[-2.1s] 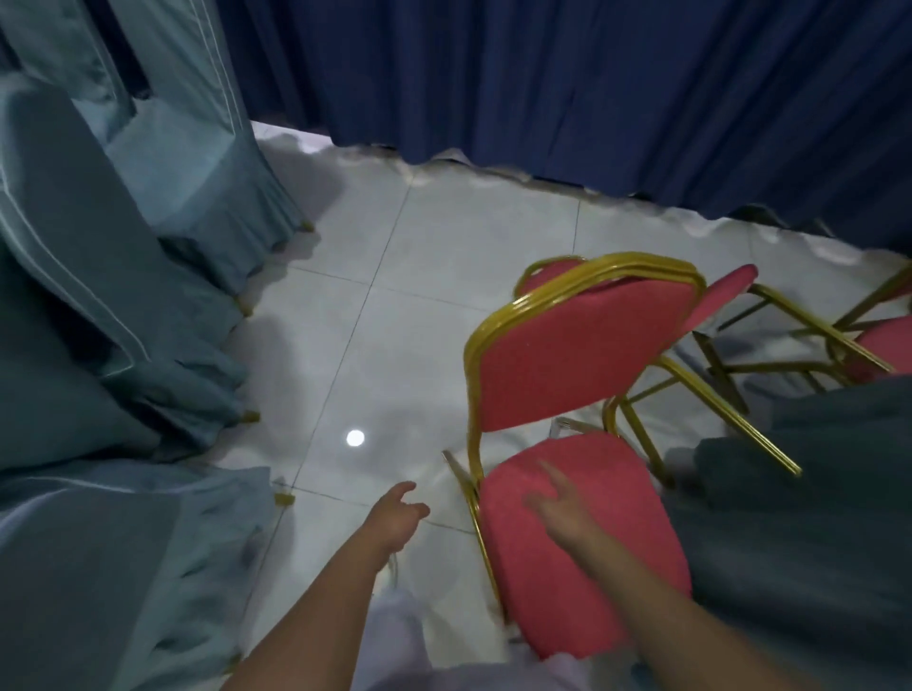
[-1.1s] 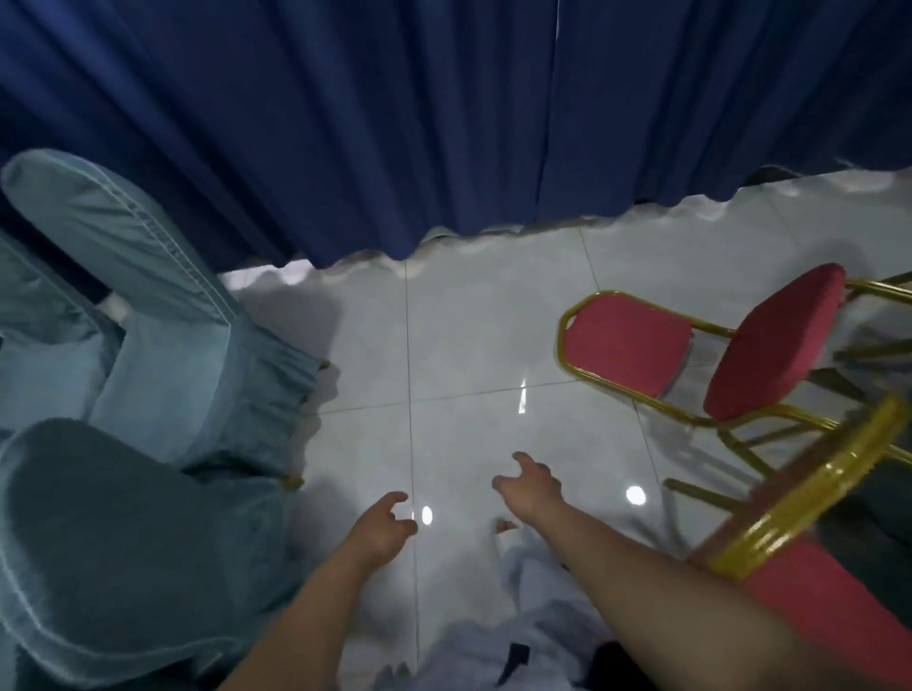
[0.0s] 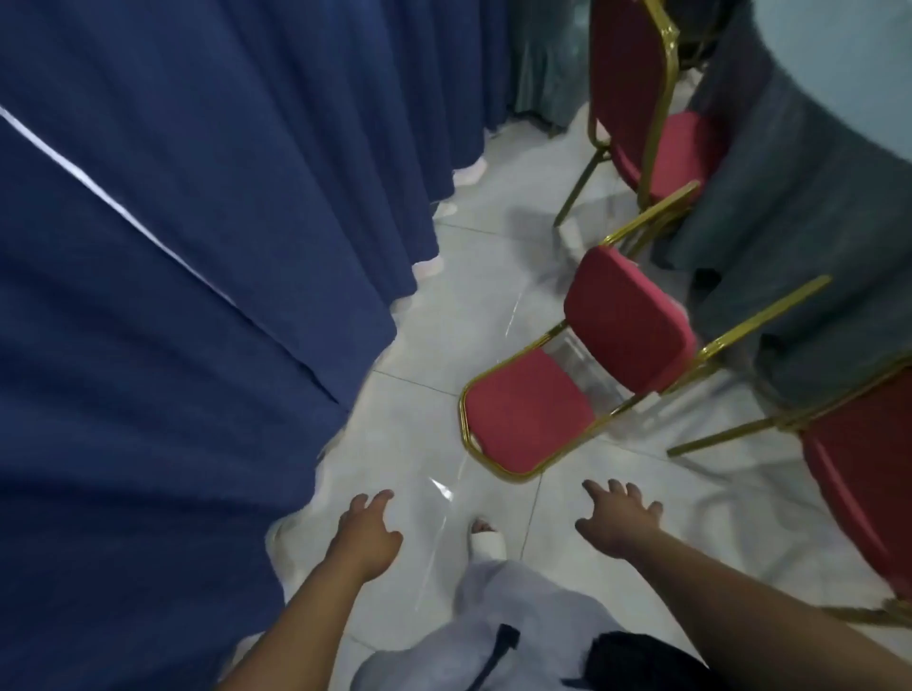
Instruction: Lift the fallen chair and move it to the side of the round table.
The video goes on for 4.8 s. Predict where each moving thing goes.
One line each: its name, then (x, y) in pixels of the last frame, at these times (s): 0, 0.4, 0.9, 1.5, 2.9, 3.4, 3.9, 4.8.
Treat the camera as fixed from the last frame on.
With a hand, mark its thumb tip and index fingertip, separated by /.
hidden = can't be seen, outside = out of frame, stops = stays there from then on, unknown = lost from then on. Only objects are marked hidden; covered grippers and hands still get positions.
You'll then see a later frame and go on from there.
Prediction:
red chair with gold frame: (584, 363) (584, 363) (584, 363) (559, 378) (568, 277) (669, 312) (687, 254) (647, 96)
left hand: (396, 529)/(390, 487) (371, 432)/(374, 402) (449, 366)/(457, 352) (488, 391)/(489, 367) (504, 268)/(514, 250) (630, 243)/(633, 239) (617, 208)/(616, 192) (520, 111)/(542, 94)
right hand: (579, 518)/(586, 479) (503, 467)/(526, 446) (508, 440)/(539, 446) (525, 428)/(560, 443) (537, 434)/(546, 427) (651, 457)/(655, 466) (684, 311)/(728, 316) (551, 75)/(569, 69)

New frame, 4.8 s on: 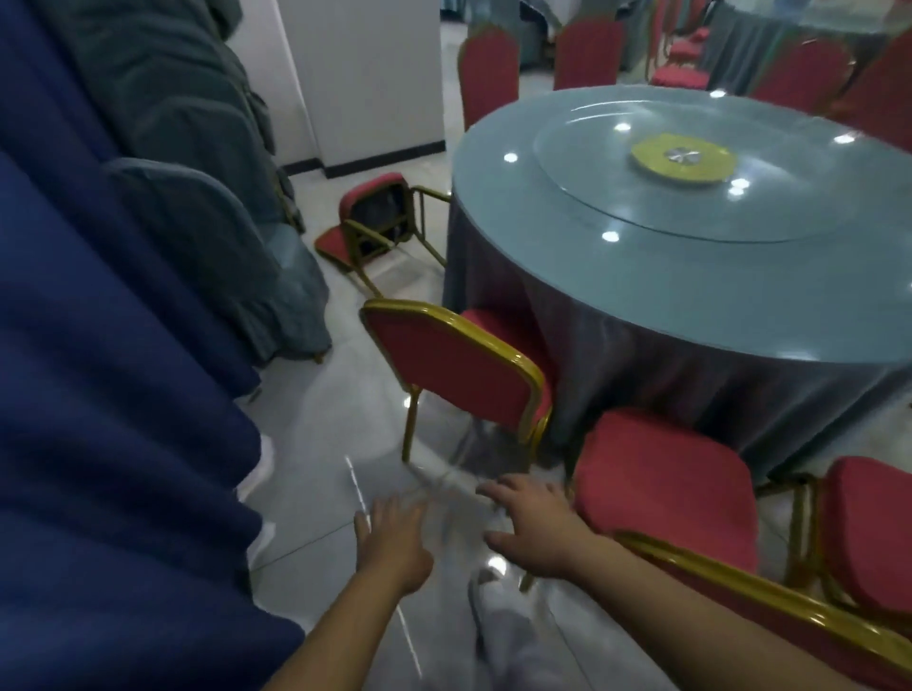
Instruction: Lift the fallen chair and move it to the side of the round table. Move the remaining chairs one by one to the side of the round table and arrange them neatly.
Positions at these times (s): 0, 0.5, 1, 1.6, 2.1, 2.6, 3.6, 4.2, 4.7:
red chair with gold frame: (373, 225) (373, 225) (373, 225) (373, 225) (373, 225) (373, 225) (376, 215) (372, 138) (388, 149)
left hand: (424, 548)/(424, 491) (247, 426)/(242, 394) (242, 275)/(245, 254) (307, 197)/(310, 185) (324, 171)/(317, 169) (324, 174)/(318, 181) (359, 210)/(356, 233) (352, 151)/(338, 161) (374, 175)/(368, 178)
right hand: (483, 532)/(477, 483) (324, 402)/(327, 385) (308, 257)/(323, 244) (370, 197)/(382, 186) (376, 164)/(384, 156) (378, 155)/(385, 151) (397, 198)/(412, 205) (400, 134)/(415, 139) (421, 162)/(432, 161)

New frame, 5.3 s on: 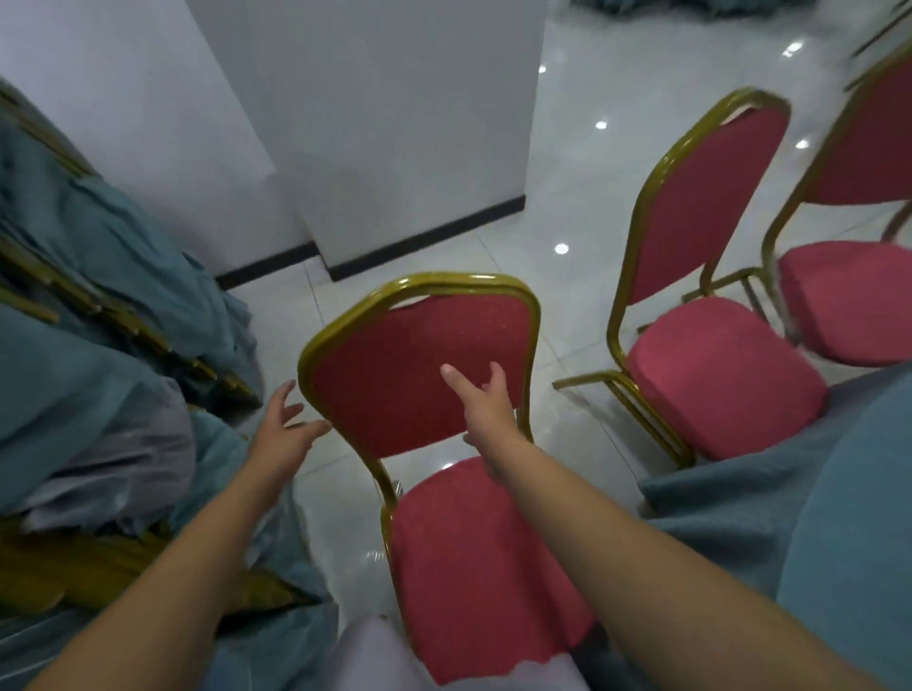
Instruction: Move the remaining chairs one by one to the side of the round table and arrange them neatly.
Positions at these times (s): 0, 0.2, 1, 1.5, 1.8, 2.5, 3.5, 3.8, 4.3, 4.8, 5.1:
red chair with gold frame: (456, 470) (431, 448) (476, 503) (546, 529) (567, 529) (500, 423) (495, 562) (505, 561) outside stops
left hand: (331, 420)/(294, 382) (327, 332)/(329, 338) (394, 463)/(448, 434) (522, 378)/(582, 355) (599, 370)/(677, 391) (493, 328)/(495, 335) (466, 442)/(452, 451) (466, 449)/(518, 474) (523, 250)/(564, 245) (610, 83)/(646, 71) (669, 81)/(718, 63)
right hand: (443, 366)/(489, 358) (418, 297)/(476, 314) (434, 376)/(540, 377) (485, 423)/(595, 413) (486, 431)/(596, 416) (401, 418)/(407, 407) (373, 630)/(401, 601) (372, 559)/(401, 568) (509, 274)/(539, 289) (605, 135)/(660, 146) (668, 113)/(711, 132)

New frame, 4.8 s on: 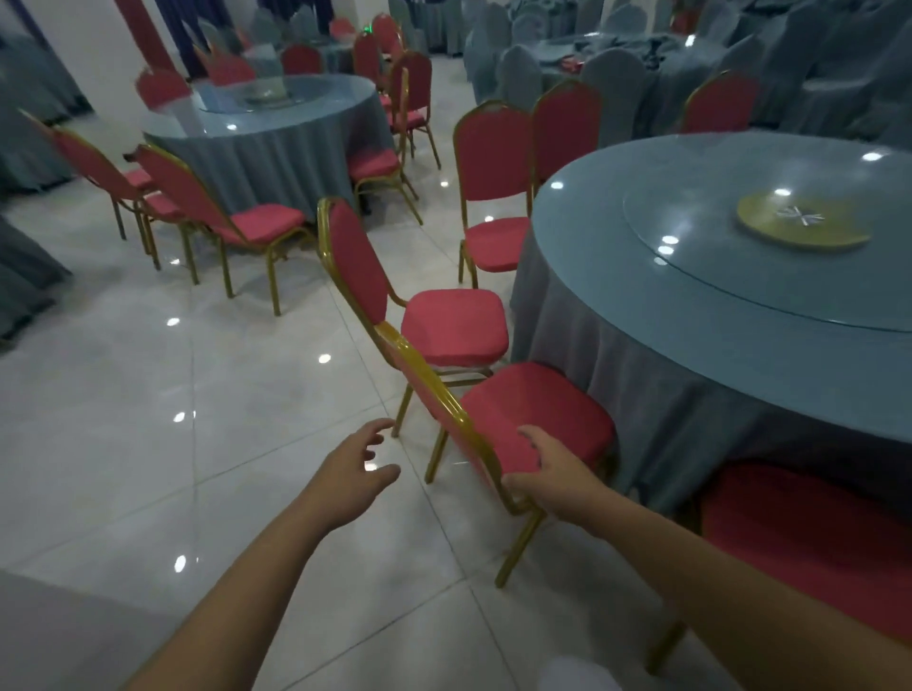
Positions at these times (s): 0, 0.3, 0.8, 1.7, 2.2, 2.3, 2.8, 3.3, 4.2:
red chair with gold frame: (506, 427) (493, 415) (493, 421) (510, 480) (565, 444) (566, 444) (544, 455) (562, 425) (548, 427)
left hand: (398, 463)/(394, 419) (372, 399)/(369, 354) (363, 349)/(381, 308) (397, 391)/(412, 394) (475, 358)/(488, 362) (475, 364)/(489, 369) (441, 371)/(466, 386) (462, 332)/(481, 340) (291, 230)/(306, 213)
right hand: (505, 480)/(515, 424) (423, 409)/(440, 378) (428, 402)/(426, 374) (431, 470)/(446, 467) (552, 427)/(551, 420) (551, 431)/(554, 433) (521, 449)/(519, 449) (527, 404)/(524, 407) (324, 254)/(336, 249)

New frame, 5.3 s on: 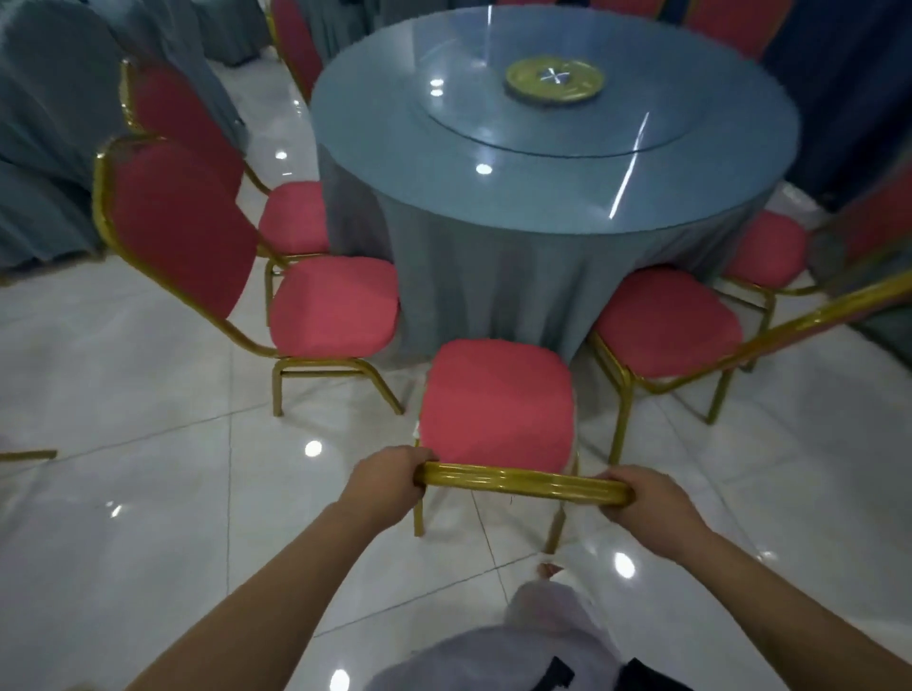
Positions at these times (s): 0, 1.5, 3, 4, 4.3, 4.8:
red chair with gold frame: (499, 435) (465, 345) stops
red chair with gold frame: (235, 171) (235, 171) (235, 171) (239, 160) (235, 164) (228, 149)
left hand: (419, 478)/(439, 466) (370, 324)/(396, 268) (21, 147)/(32, 133) (166, 81)/(181, 81) (157, 78)/(159, 82) (147, 66)/(150, 71)
right hand: (604, 509)/(592, 494) (417, 267)/(427, 253) (71, 102)/(64, 82) (129, 107)/(143, 94) (124, 108)/(140, 105) (128, 96)/(129, 94)

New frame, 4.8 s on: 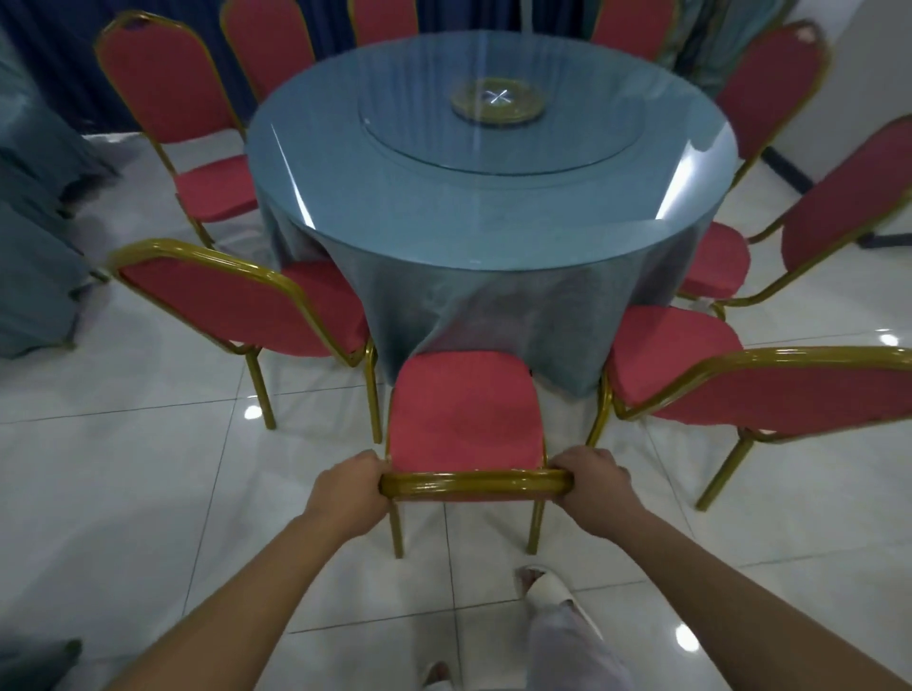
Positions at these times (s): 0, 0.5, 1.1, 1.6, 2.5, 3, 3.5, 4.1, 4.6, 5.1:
red chair with gold frame: (712, 382) (712, 382) (708, 370) (693, 421) (671, 376) (655, 356) (664, 354) (614, 360) stops
red chair with gold frame: (466, 442) (466, 400) (457, 406) stops
left hand: (390, 491)/(400, 489) (500, 425)/(508, 368) (800, 397)/(761, 346) (882, 482)/(883, 470) (818, 402)/(816, 403) (782, 364)/(786, 364) (793, 363)/(810, 356) (805, 465)/(755, 393) (552, 514)/(485, 453) (282, 461)/(227, 421)
right hand: (557, 487)/(551, 487) (607, 429)/(605, 383) outside outside (885, 377)/(875, 325) (856, 324)/(844, 286) (886, 314)/(869, 308) (861, 397)/(831, 348) (592, 463)/(558, 413) (346, 391)/(336, 353)

